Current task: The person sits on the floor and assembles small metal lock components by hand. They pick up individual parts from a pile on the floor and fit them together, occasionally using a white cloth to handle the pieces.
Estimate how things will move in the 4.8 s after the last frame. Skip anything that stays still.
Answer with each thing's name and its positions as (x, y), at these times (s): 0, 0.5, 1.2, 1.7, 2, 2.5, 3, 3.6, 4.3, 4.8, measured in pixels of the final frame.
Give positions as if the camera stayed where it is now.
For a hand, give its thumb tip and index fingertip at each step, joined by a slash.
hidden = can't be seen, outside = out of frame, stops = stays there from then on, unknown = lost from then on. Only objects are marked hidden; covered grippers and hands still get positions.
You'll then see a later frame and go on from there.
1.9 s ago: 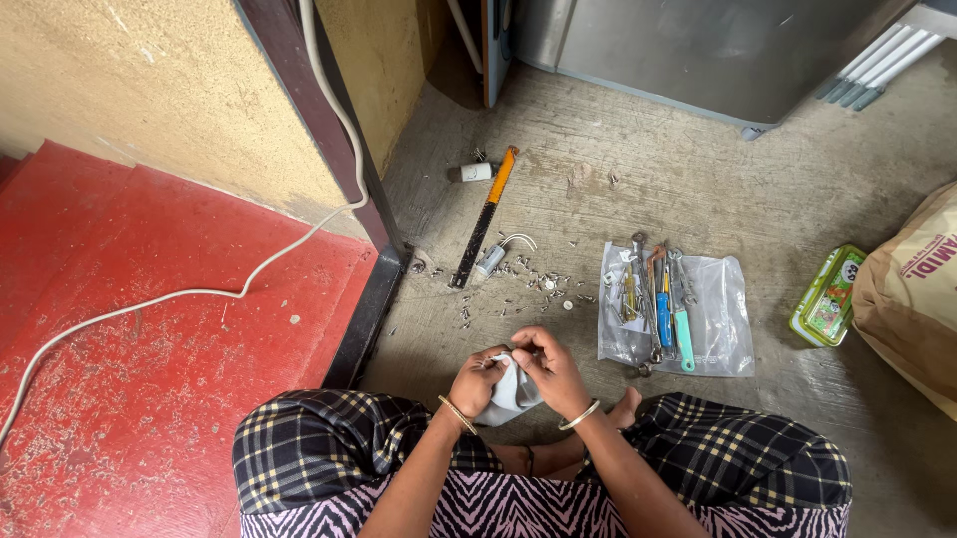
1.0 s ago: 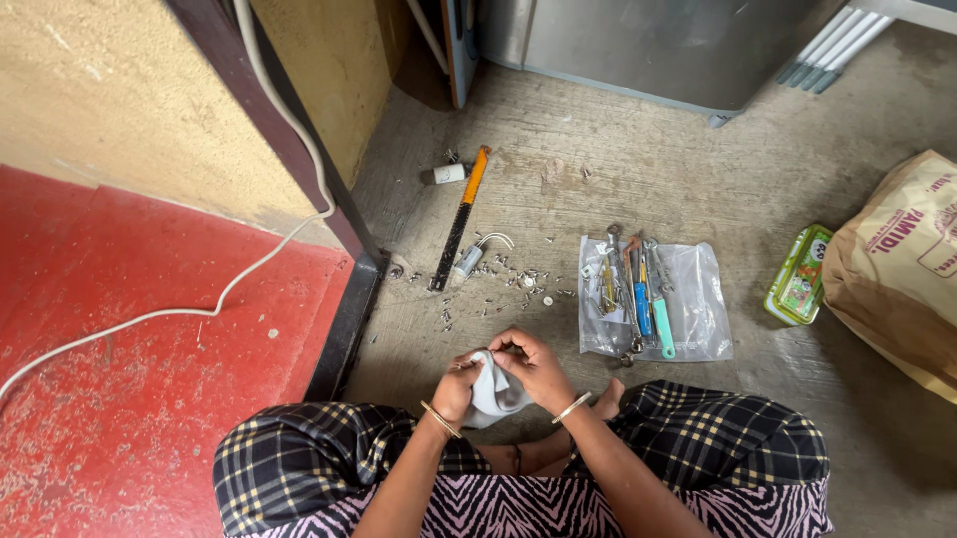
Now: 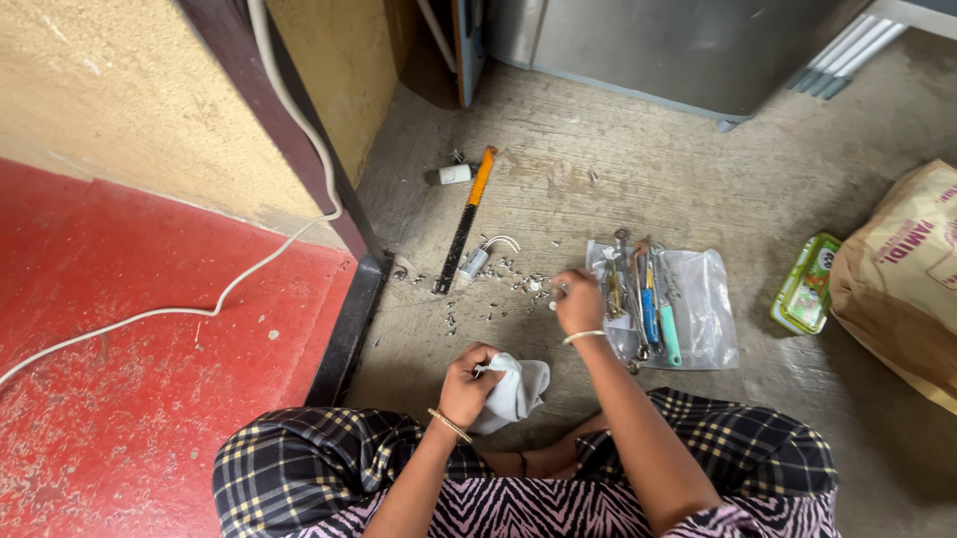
white cloth: (513, 390) (502, 388) (500, 395) (494, 401) (497, 393) (495, 396) (498, 396) (503, 396) stops
small metal lock part: hidden (511, 267) (503, 352) (493, 363) (502, 356) (498, 361) (501, 361) (507, 353) (498, 362) (501, 361)
left hand: (501, 372)/(501, 364) (472, 346)/(479, 352) (489, 363)/(489, 351) (490, 364)/(493, 367) (483, 358)/(492, 356) (497, 362)/(501, 358) (497, 364)/(500, 358) (493, 361)/(499, 355) (501, 361)/(510, 363) (492, 367)/(500, 365)
right hand: (558, 290)/(555, 282) (509, 271)/(507, 261) (511, 359)/(508, 353) (496, 377)/(494, 368) (505, 364)/(506, 358) (507, 361)/(510, 354) (509, 360)/(509, 354) (517, 357)/(513, 351) (511, 370)/(503, 362) (507, 374)/(504, 359)

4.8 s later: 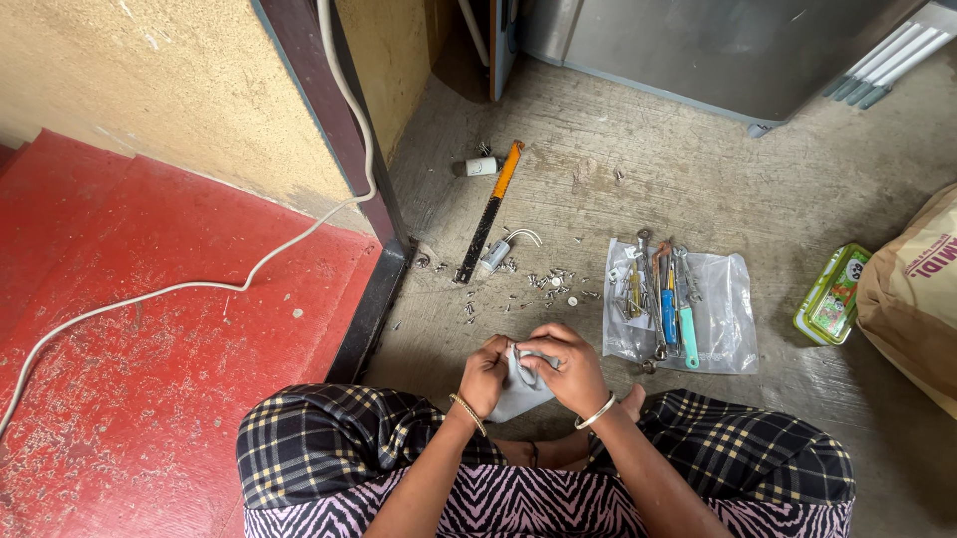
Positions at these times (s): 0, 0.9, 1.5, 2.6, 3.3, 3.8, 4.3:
small metal lock part: hidden hidden hidden (556, 276) (529, 342) (514, 353) (515, 354)
left hand: (508, 355)/(515, 354) (526, 366)/(525, 360) (525, 351)/(522, 362) (479, 408)/(476, 368) (492, 355)/(494, 358) (513, 352)/(518, 351) (516, 358)/(522, 356)
right hand: (524, 362)/(522, 347) (542, 360)/(533, 354) (529, 371)/(532, 358) (559, 277)/(556, 269) (530, 340)/(530, 332) (523, 351)/(524, 343) (521, 355)/(521, 348)

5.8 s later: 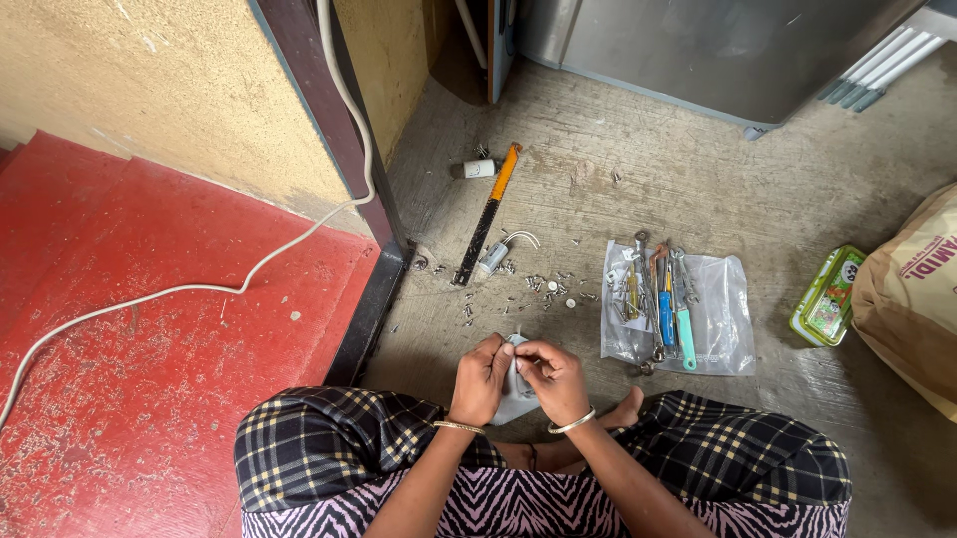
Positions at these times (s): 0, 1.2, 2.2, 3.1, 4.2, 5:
small metal lock part: (513, 350) (512, 346) (515, 351) (516, 345) (515, 350) (608, 281)
right hand: (519, 362)/(516, 353) (522, 353)/(523, 345) (520, 359)/(524, 346) (523, 357)/(523, 347) (521, 355)/(520, 347) (608, 290)/(606, 277)

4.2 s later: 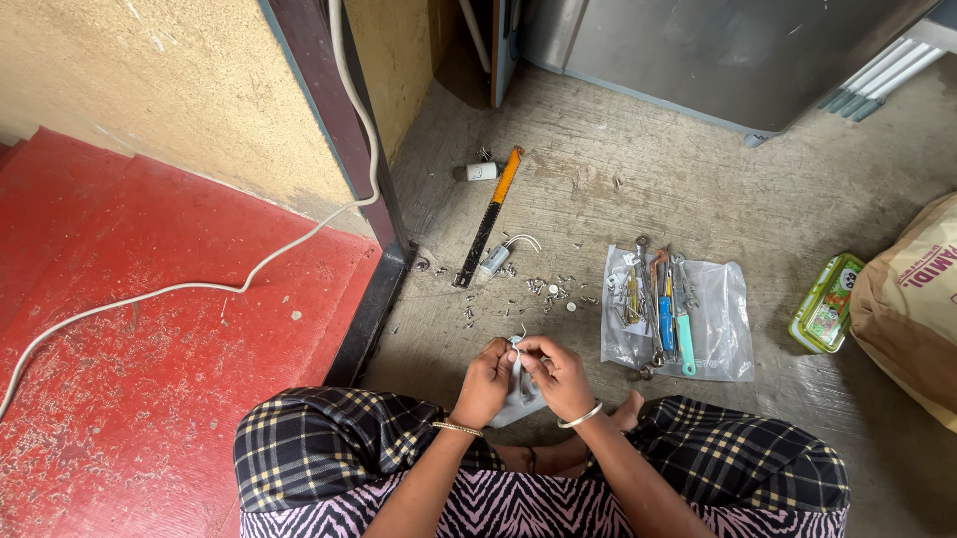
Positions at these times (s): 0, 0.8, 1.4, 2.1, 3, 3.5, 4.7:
small metal lock part: (516, 351) (608, 283) hidden hidden hidden hidden hidden
left hand: (514, 353)/(509, 355) (499, 341)/(493, 358) (506, 350)/(508, 351) (506, 353)/(511, 350) (506, 350)/(506, 346) (514, 358)/(513, 368) (493, 354)/(496, 347)
right hand: (522, 357)/(521, 348) (608, 292)/(606, 279) (517, 357)/(517, 350) (516, 349)/(516, 346) (522, 355)/(514, 349) (521, 360)/(517, 350) (514, 365)/(513, 357)

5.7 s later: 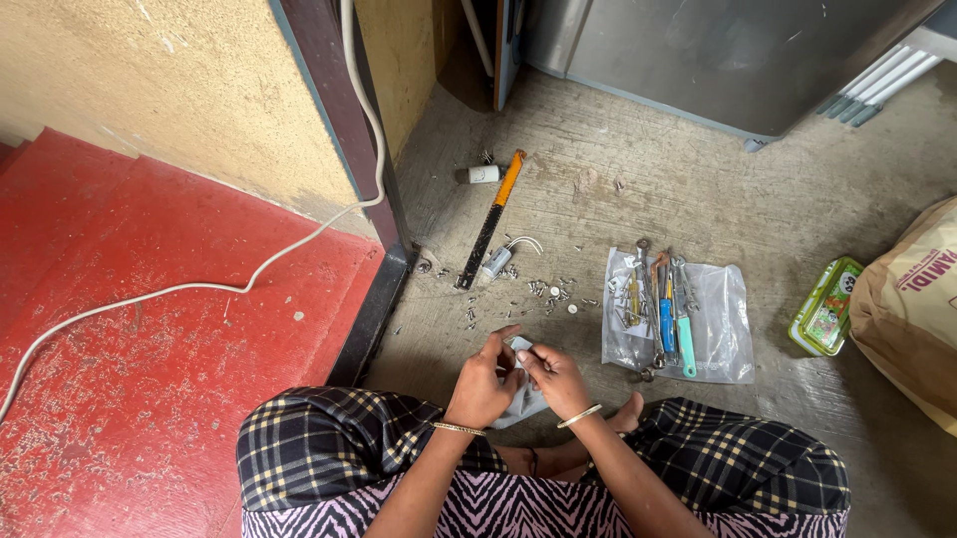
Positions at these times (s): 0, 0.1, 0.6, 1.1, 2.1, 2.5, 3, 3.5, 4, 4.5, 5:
left hand: (518, 374)/(518, 327) (516, 370)/(518, 327) (522, 369)/(513, 328) (517, 365)/(501, 347) (517, 371)/(502, 347) (516, 370)/(504, 339) (514, 362)/(505, 339) (518, 374)/(505, 349) (517, 363)/(504, 352) (513, 368)/(500, 353) (522, 370)/(510, 358)

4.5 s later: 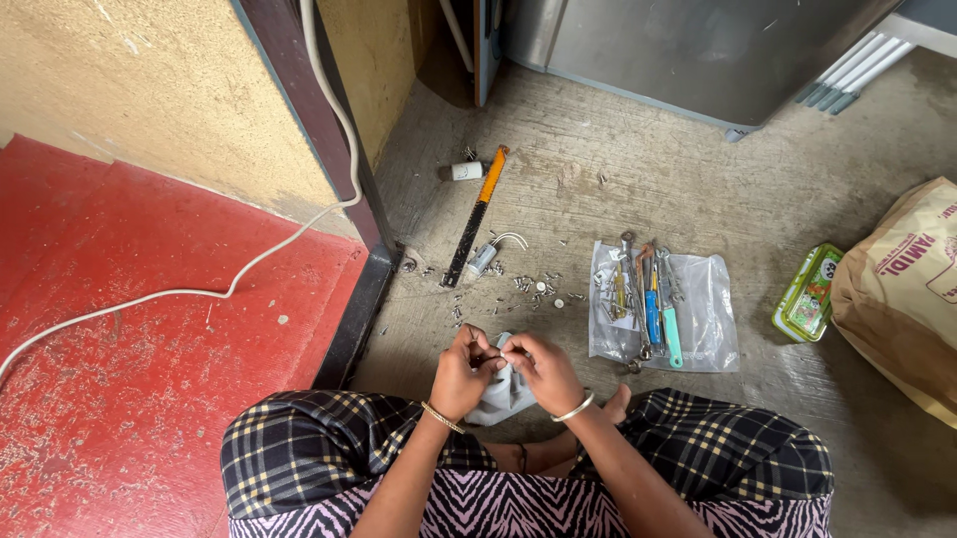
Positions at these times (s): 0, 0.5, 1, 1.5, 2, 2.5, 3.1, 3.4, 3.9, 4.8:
white cloth: (502, 389) (506, 383) (515, 374) (508, 375) (507, 375) (494, 387) (494, 384) (501, 382) stops
small metal lock part: (499, 354) (502, 351) (603, 296) hidden hidden hidden hidden hidden hidden hidden
small metal lock part: hidden hidden hidden (526, 280) (533, 298) (498, 357) (491, 359) (507, 354) stops
left hand: (498, 362)/(484, 348) (507, 364)/(494, 352) (504, 358)/(502, 354) (467, 364)/(471, 340) (490, 352)/(473, 342) (501, 358)/(498, 374) (495, 358)/(487, 352) (499, 355)/(497, 344) (503, 354)/(499, 360) (503, 363)/(505, 358)
right hand: (509, 356)/(510, 349) (506, 347)/(510, 357) (598, 295)/(614, 296) (537, 286)/(526, 274) (535, 298)/(529, 288) (503, 359)/(501, 341) (502, 361)/(502, 356) (515, 353)/(520, 348) (508, 353)/(508, 345) (515, 359)/(509, 348)

